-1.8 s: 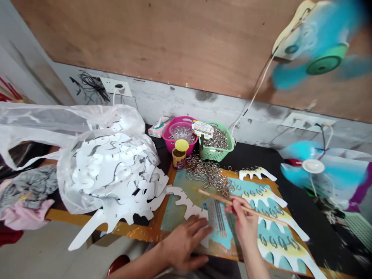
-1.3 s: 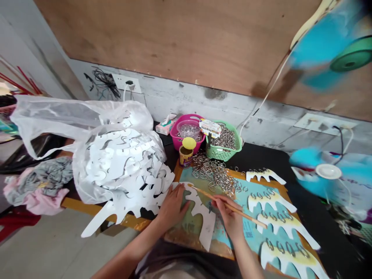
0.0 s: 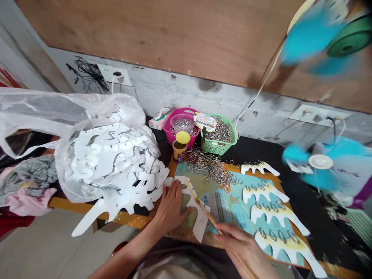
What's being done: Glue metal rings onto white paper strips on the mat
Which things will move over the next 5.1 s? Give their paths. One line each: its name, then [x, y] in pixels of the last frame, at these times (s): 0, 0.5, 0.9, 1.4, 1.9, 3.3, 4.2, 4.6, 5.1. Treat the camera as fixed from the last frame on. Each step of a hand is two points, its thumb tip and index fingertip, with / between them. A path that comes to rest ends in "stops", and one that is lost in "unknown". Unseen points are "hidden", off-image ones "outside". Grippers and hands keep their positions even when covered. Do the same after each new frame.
wooden glue brush: [223, 235] [229, 237] [243, 248] [253, 168] [201, 137] [246, 193] [240, 196] [245, 197] [242, 197]
left hand: [190, 207]/[186, 187] [198, 221]/[194, 209] stops
right hand: [224, 243]/[212, 237] [221, 229]/[214, 228] [244, 249]/[234, 249] [238, 166]/[236, 165] [191, 139]/[191, 141] [235, 190]/[234, 196] [229, 193]/[226, 197] [232, 196]/[230, 200] [234, 196]/[234, 203]

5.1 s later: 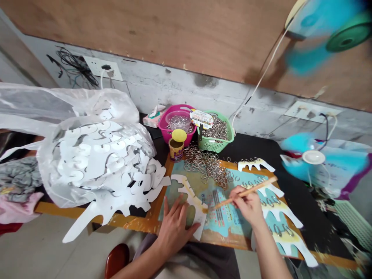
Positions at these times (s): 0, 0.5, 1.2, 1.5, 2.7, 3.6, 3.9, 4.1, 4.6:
wooden glue brush: [240, 195] [239, 198] [251, 202] [258, 204] [222, 166] [223, 145] [228, 166] [220, 168] [219, 173]
left hand: [197, 220]/[192, 208] [197, 219]/[192, 208] [197, 220]/[191, 208] [197, 220]/[191, 208] [197, 220]/[190, 208] [197, 220]/[191, 208] [197, 220]/[191, 207] [193, 217]/[190, 204] [178, 194]/[182, 187]
right hand: [233, 194]/[232, 201] [234, 196]/[233, 203] [238, 198]/[235, 204] [241, 202]/[239, 210] [213, 163]/[210, 165] [219, 142]/[217, 147] [230, 157]/[228, 163] [218, 167]/[217, 167] [213, 172]/[211, 172]

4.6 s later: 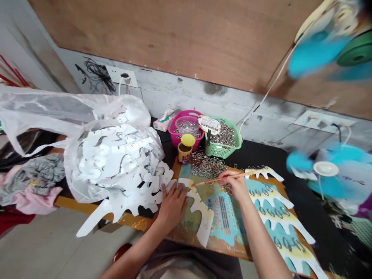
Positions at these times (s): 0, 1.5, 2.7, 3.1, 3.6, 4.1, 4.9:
wooden glue brush: [227, 178] [223, 175] [220, 169] [218, 171] [223, 172] [221, 174] [224, 181]
left hand: [185, 197]/[189, 191] [184, 195]/[190, 191] [184, 193]/[186, 186] [184, 193]/[186, 185] [188, 197]/[186, 185] [191, 204]/[187, 186] [188, 206]/[188, 188]
right hand: [221, 177]/[218, 177] [220, 173]/[218, 176] [216, 165]/[216, 170] [216, 168]/[216, 171] [221, 168]/[220, 172] [220, 171]/[220, 175] [221, 175]/[221, 179]

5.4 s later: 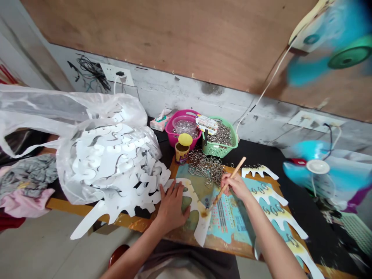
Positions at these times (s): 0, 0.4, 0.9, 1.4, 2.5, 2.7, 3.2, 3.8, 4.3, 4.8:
wooden glue brush: [226, 186] [234, 196] [223, 175] [219, 191] [221, 185] [220, 186] [241, 165] [223, 149] [220, 179] [225, 186]
right hand: [222, 181]/[223, 186] [231, 189]/[232, 195] [221, 170]/[220, 175] [214, 194]/[209, 190] [214, 185]/[210, 183] [214, 185]/[211, 184] [232, 159]/[226, 160] [216, 143]/[213, 148] [213, 176]/[211, 179] [215, 183]/[213, 186]

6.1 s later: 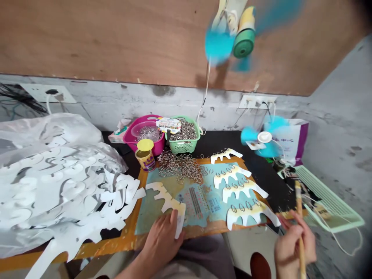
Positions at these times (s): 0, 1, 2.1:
wooden glue brush: [300, 229] [322, 197] [312, 214]
white notched paper strip: [170, 201] [207, 207] [209, 205]
white notched paper strip with rings: [251, 212] [280, 203] [274, 203]
left hand: [177, 231]/[179, 217] [235, 224]/[234, 219] [193, 175]/[196, 177]
right hand: [297, 227]/[296, 214] [301, 199]/[308, 195] [293, 205]/[304, 208]

